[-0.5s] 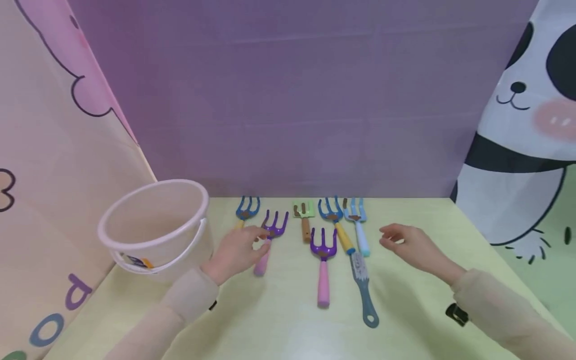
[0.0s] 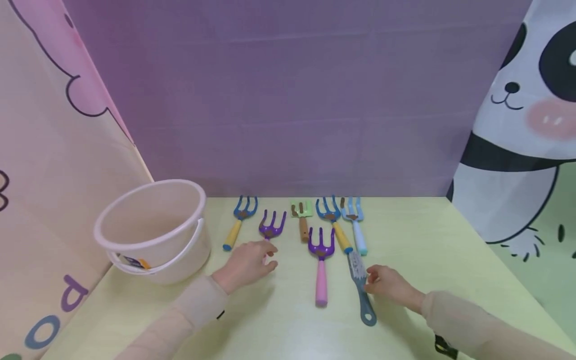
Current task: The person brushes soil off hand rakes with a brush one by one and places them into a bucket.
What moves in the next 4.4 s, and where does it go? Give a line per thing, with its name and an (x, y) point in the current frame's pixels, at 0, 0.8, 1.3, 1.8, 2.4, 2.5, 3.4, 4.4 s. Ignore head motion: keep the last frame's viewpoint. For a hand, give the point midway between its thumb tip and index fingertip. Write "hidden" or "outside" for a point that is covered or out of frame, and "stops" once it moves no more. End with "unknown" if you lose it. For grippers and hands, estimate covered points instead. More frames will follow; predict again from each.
gray-blue cleaning brush: (361, 286) (372, 286) (374, 286) (371, 281) (368, 276) (368, 275) (364, 259) (359, 266)
left hand: (278, 257) (274, 265) (273, 268) (272, 270) (270, 269) (270, 267) (245, 227) (238, 228)
right hand: (367, 281) (376, 287) (375, 289) (372, 287) (367, 285) (368, 281) (362, 261) (356, 267)

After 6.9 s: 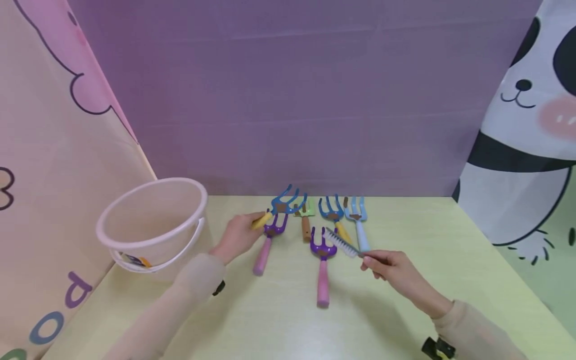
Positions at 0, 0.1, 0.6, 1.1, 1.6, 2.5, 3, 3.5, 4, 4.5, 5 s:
gray-blue cleaning brush: (358, 252) (358, 252) (353, 242) (340, 236) (339, 241) (350, 246) (343, 245) (346, 246) (351, 246) (346, 243) (342, 248)
blue hand rake with yellow handle: (271, 214) (274, 220) (290, 234) (300, 245) (300, 245) (302, 247) stops
left hand: (267, 220) (270, 225) (283, 242) (292, 251) (294, 252) stops
right hand: (363, 256) (363, 255) (358, 247) (344, 240) (344, 243) (355, 249) (349, 247) (353, 247) (359, 247) (354, 246) (351, 250)

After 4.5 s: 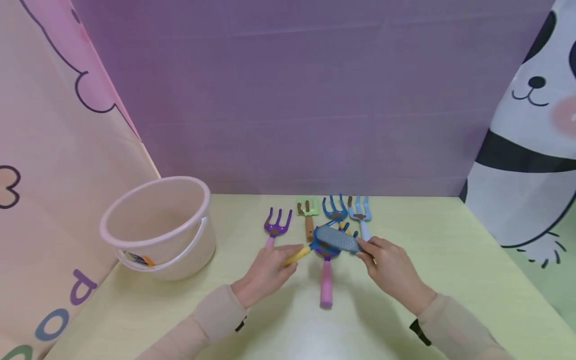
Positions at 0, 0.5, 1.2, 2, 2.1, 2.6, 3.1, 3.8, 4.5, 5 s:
gray-blue cleaning brush: (350, 244) (345, 249) (354, 248) (351, 247) (351, 246) (350, 245) (365, 236) (361, 235) (354, 235) (336, 231)
blue hand rake with yellow handle: (309, 249) (306, 250) (305, 251) (303, 251) (303, 251) (301, 249) (289, 236) (288, 234) (291, 240) (298, 238)
left hand: (302, 254) (299, 256) (298, 258) (296, 257) (296, 257) (294, 256) (284, 244) (283, 240) (284, 244) (281, 240)
right hand: (358, 248) (355, 251) (363, 249) (359, 250) (359, 250) (358, 250) (372, 244) (368, 243) (361, 242) (341, 236)

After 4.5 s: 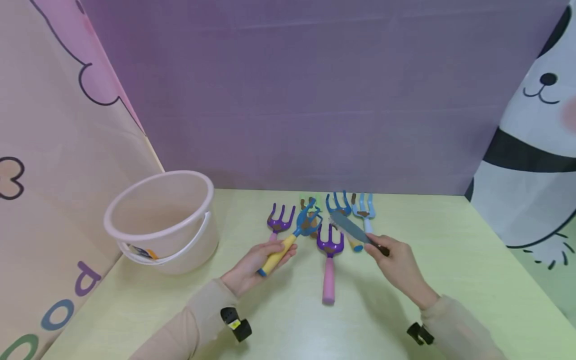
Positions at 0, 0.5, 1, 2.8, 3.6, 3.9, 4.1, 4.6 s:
gray-blue cleaning brush: (358, 233) (340, 228) (340, 233) (354, 234) (361, 235) (361, 234) (361, 233) hidden
blue hand rake with yellow handle: (294, 237) (301, 235) (299, 235) (286, 229) (262, 211) (197, 177) (164, 177) hidden
left hand: (287, 241) (285, 237) (286, 237) (282, 237) (254, 220) (188, 188) (154, 186) unknown
right hand: (365, 240) (345, 233) (347, 237) (360, 241) (367, 241) stops

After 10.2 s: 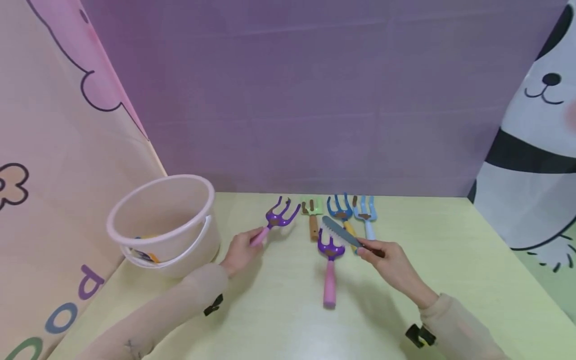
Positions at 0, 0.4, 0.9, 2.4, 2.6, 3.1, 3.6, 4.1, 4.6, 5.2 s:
gray-blue cleaning brush: (353, 240) (355, 234) (350, 229) (338, 237) (334, 237) (339, 239) (339, 235) (341, 240) (342, 234) (340, 244)
purple hand rake with pink handle: (267, 229) (275, 225) (291, 242) (297, 243) (300, 243) (295, 242) (298, 243) (297, 242) (298, 245) (297, 246)
left hand: (265, 234) (271, 233) (285, 250) (291, 250) (294, 249) (290, 249) (293, 250) stops
right hand: (358, 245) (359, 240) (356, 234) (342, 240) (341, 240) (345, 240) (345, 240) (349, 241) (347, 237) (346, 244)

